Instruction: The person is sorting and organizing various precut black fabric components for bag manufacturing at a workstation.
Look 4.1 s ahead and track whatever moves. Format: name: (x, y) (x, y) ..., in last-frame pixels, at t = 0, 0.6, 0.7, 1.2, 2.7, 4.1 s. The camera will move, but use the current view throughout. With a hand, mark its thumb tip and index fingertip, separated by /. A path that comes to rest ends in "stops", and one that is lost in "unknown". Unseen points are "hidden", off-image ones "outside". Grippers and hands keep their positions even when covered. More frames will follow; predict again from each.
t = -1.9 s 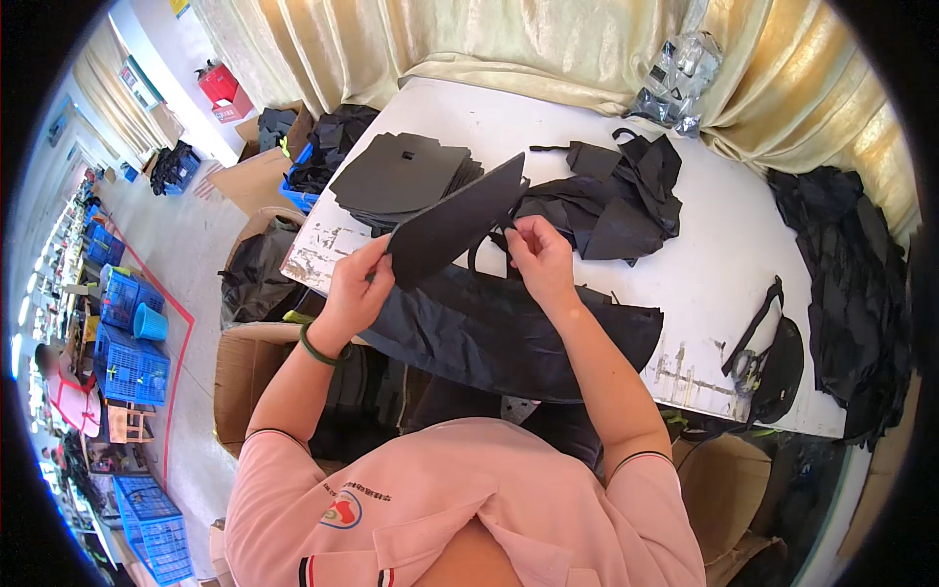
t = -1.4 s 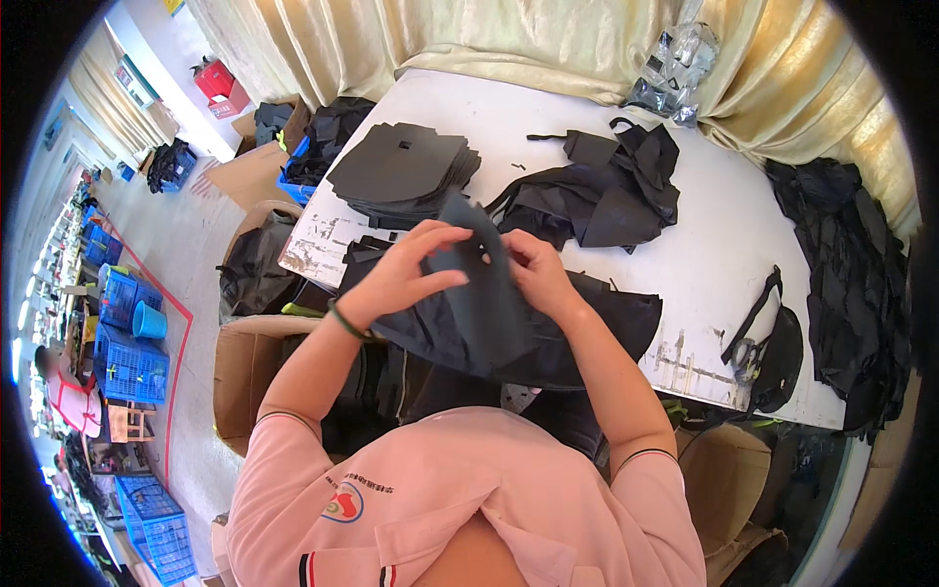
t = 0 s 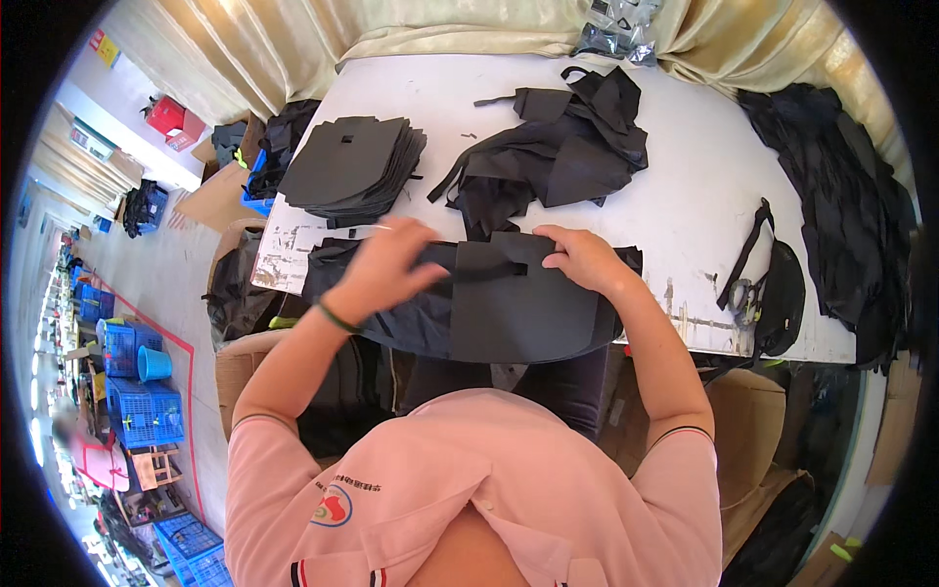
dark gray slotted panel: (524, 298) (513, 301) (512, 301) (515, 302) (504, 318) (520, 309)
long black fabric piece with strap: (440, 301) (432, 302) (430, 302) (429, 304) (423, 310) (429, 302)
left hand: (434, 271)/(431, 239) (482, 261)/(471, 278) (478, 263)/(466, 280) (476, 262)/(463, 277) (485, 284)/(489, 260) (340, 287)/(342, 272)
right hand: (551, 266)/(541, 237) (542, 273)/(541, 245) (543, 275)/(541, 246) (547, 277)/(548, 249) (568, 279)/(570, 272) (561, 293)/(579, 275)

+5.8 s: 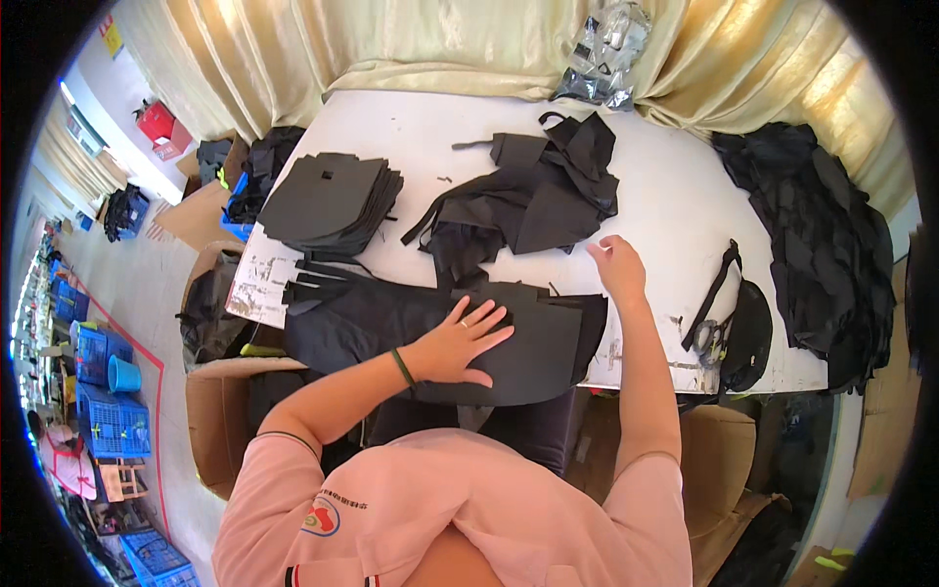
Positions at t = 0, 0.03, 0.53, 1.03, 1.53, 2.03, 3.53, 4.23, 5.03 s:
long black fabric piece with strap: (546, 211) (546, 211) (495, 192) (426, 207) (422, 239) (405, 232) (410, 420) (433, 333) (420, 345)
left hand: (486, 386)/(508, 331) (487, 386)/(510, 331) (492, 250)/(471, 194) (373, 147)/(394, 129) (412, 190)/(370, 113) (383, 170)/(356, 118) (279, 378)/(277, 359) (318, 302)/(311, 285) (369, 230)/(355, 193)
right hand: (579, 256)/(595, 254) (583, 243)/(598, 245) (489, 185)/(511, 189) (435, 179)/(421, 119) (363, 99)/(397, 88) (340, 262)/(313, 123) (549, 442)/(542, 428) (507, 365)/(499, 322) (421, 286)/(416, 284)

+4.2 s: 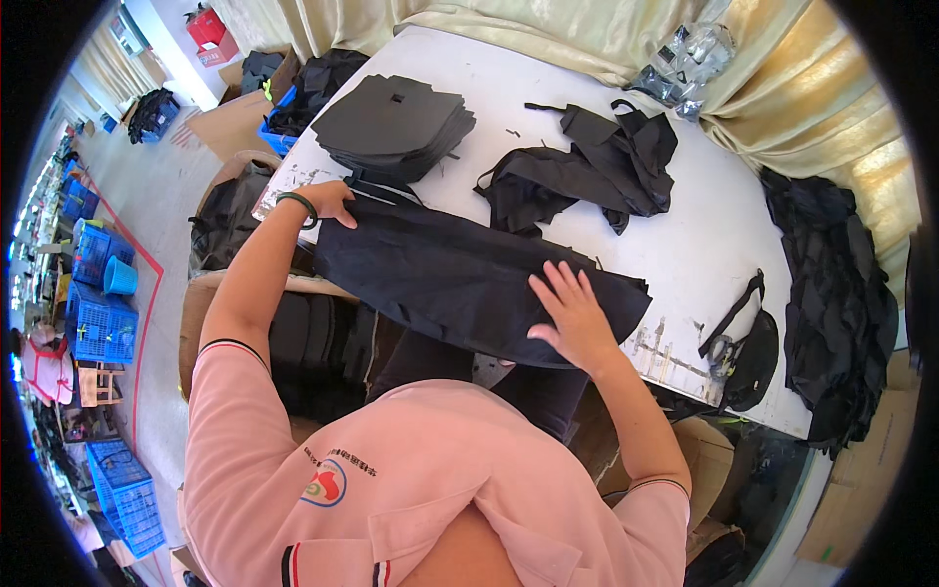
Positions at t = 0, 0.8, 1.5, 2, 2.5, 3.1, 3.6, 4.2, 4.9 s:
long black fabric piece with strap: (469, 279) (464, 286) (460, 273) (468, 286) (467, 272) (449, 296) (412, 324) (424, 261) (439, 284)
dark gray slotted panel: (386, 114) (386, 114) (383, 109) (462, 165) (485, 173) (499, 239) (491, 245) (531, 292) (548, 306)
left hand: (354, 224)/(350, 206) (440, 157)/(433, 118) (400, 143)/(405, 123) (386, 206)/(406, 166) (379, 214)/(420, 189) (501, 224)/(503, 182) (508, 218)/(504, 206) (305, 142)/(316, 141) (539, 256)/(550, 232)
right hand: (541, 325)/(545, 281) (484, 224)/(479, 221) (480, 219)/(479, 219) (513, 188)/(514, 190) (513, 199)/(516, 193) (477, 202)/(475, 180) (504, 219)/(491, 190) (581, 272)/(573, 246) (587, 293)/(592, 255)

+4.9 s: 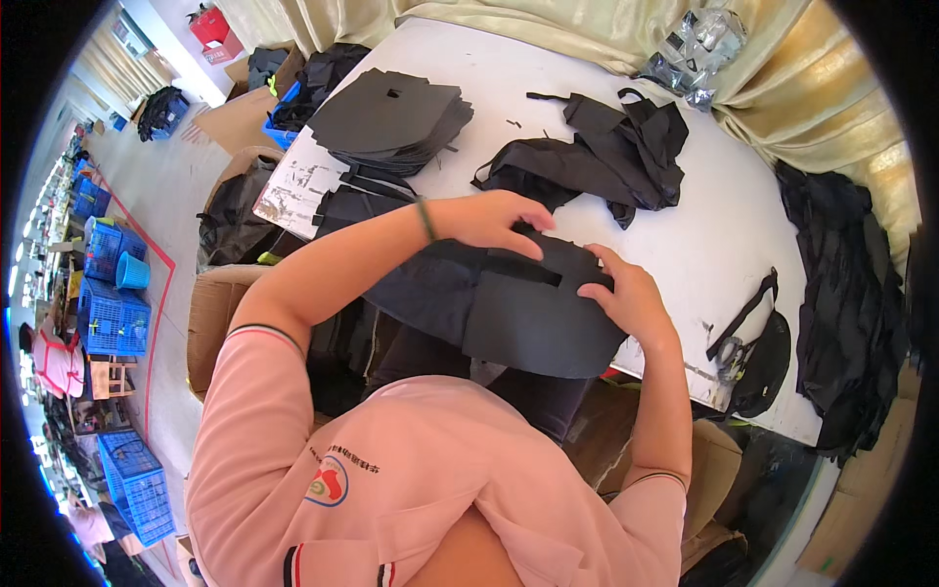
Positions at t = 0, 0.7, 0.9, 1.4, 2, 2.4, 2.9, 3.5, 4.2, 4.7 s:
long black fabric piece with strap: (625, 154) (625, 154) (625, 154) (622, 158) (579, 178) (557, 199) (548, 174) (458, 165) (389, 331) (469, 285)
left hand: (534, 255)/(547, 229) (545, 290)/(572, 276) (551, 284)/(581, 257) (521, 354)/(563, 308) (590, 147)/(584, 97) (574, 142)/(565, 119) (582, 142)/(546, 117) (376, 102)/(361, 90) (270, 259)/(274, 248) (358, 230)/(341, 219)
right hand: (586, 292)/(592, 253) (586, 296)/(596, 256) (584, 295)/(595, 255) (660, 210)/(662, 202) (612, 120)/(605, 95) (598, 145)/(597, 100) (610, 122)/(600, 82) (597, 195)/(612, 167) (570, 396)/(570, 372) (598, 305)/(607, 294)

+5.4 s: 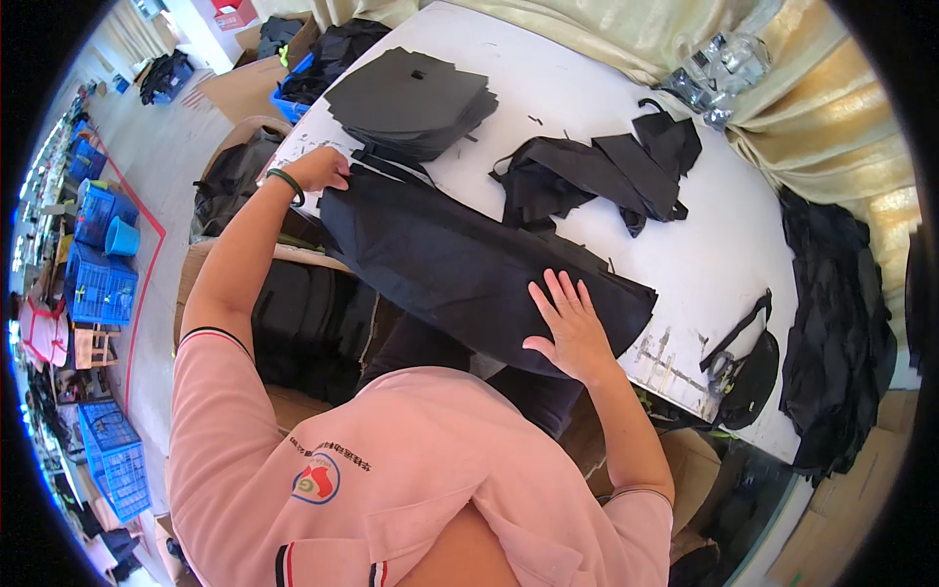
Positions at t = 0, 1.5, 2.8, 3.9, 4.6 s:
long black fabric piece with strap: (472, 271) (468, 273) (413, 258) (447, 272) (447, 272)
dark gray slotted panel: (406, 91) (438, 75) (502, 260) (553, 307) (553, 305)
left hand: (343, 192)/(344, 180) (411, 96)/(416, 82) (419, 166)/(418, 161) (546, 286)/(580, 273) (551, 284)/(593, 269)
right hand: (527, 344)/(535, 286) (502, 199)/(502, 197) (557, 254)/(550, 221) (588, 297)/(595, 249) (587, 297)/(593, 253)

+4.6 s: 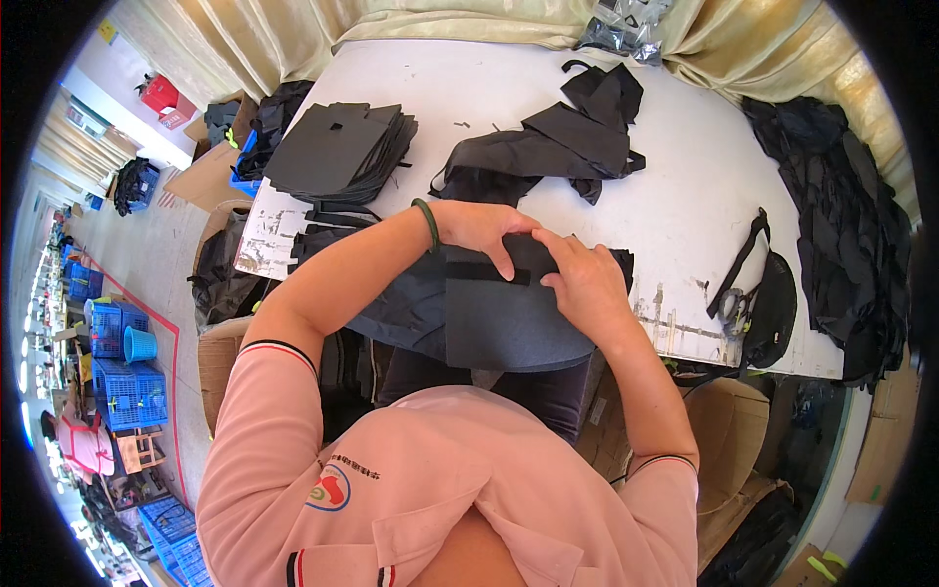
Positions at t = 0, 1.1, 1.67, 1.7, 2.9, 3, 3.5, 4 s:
long black fabric piece with strap: (581, 139) (536, 147) (476, 81) (471, 83) (463, 289) (462, 286) (460, 289) (443, 293)
left hand: (512, 281)/(553, 252) (508, 130)/(486, 77) (386, 91)/(356, 74) (369, 96)/(340, 78) (350, 246)/(341, 234) (355, 242)/(346, 230) (352, 252)/(349, 238) (290, 221)/(293, 215)
right hand: (555, 282)/(543, 236) (508, 115)/(499, 73) (565, 85)/(525, 44) (577, 91)/(538, 50) (582, 268)/(580, 254) (586, 269)/(581, 249) (510, 371)/(493, 307) (518, 345)/(501, 290)

